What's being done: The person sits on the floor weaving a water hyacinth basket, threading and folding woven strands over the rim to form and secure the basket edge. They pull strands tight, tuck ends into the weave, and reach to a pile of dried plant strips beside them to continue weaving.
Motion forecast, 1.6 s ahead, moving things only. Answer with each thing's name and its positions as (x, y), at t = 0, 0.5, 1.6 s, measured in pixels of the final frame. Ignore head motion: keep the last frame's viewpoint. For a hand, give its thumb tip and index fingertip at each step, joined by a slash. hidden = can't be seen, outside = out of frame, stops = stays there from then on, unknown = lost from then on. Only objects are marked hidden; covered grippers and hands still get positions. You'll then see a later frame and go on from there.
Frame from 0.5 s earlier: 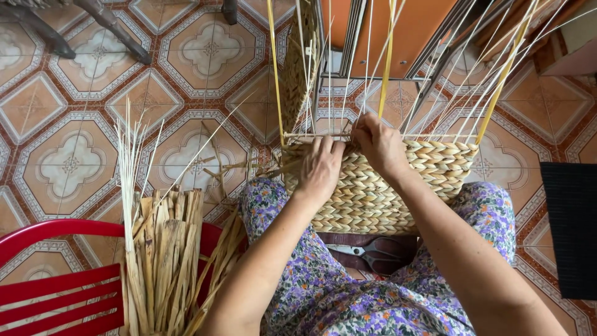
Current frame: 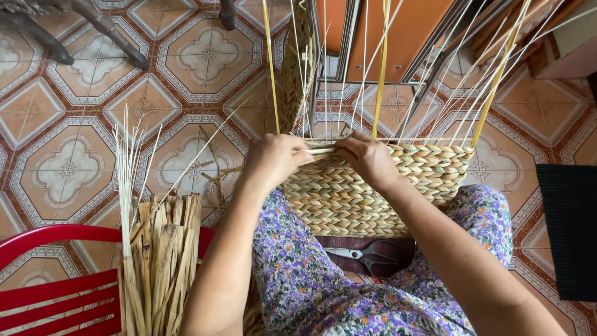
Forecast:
dried water hyacinth strand: (319, 147) (324, 110) (318, 156)
left hand: (307, 157)/(303, 159) (336, 132)/(343, 129) (307, 158)/(298, 160)
right hand: (338, 149)/(338, 144) (347, 143)/(350, 141) (341, 141)/(345, 141)

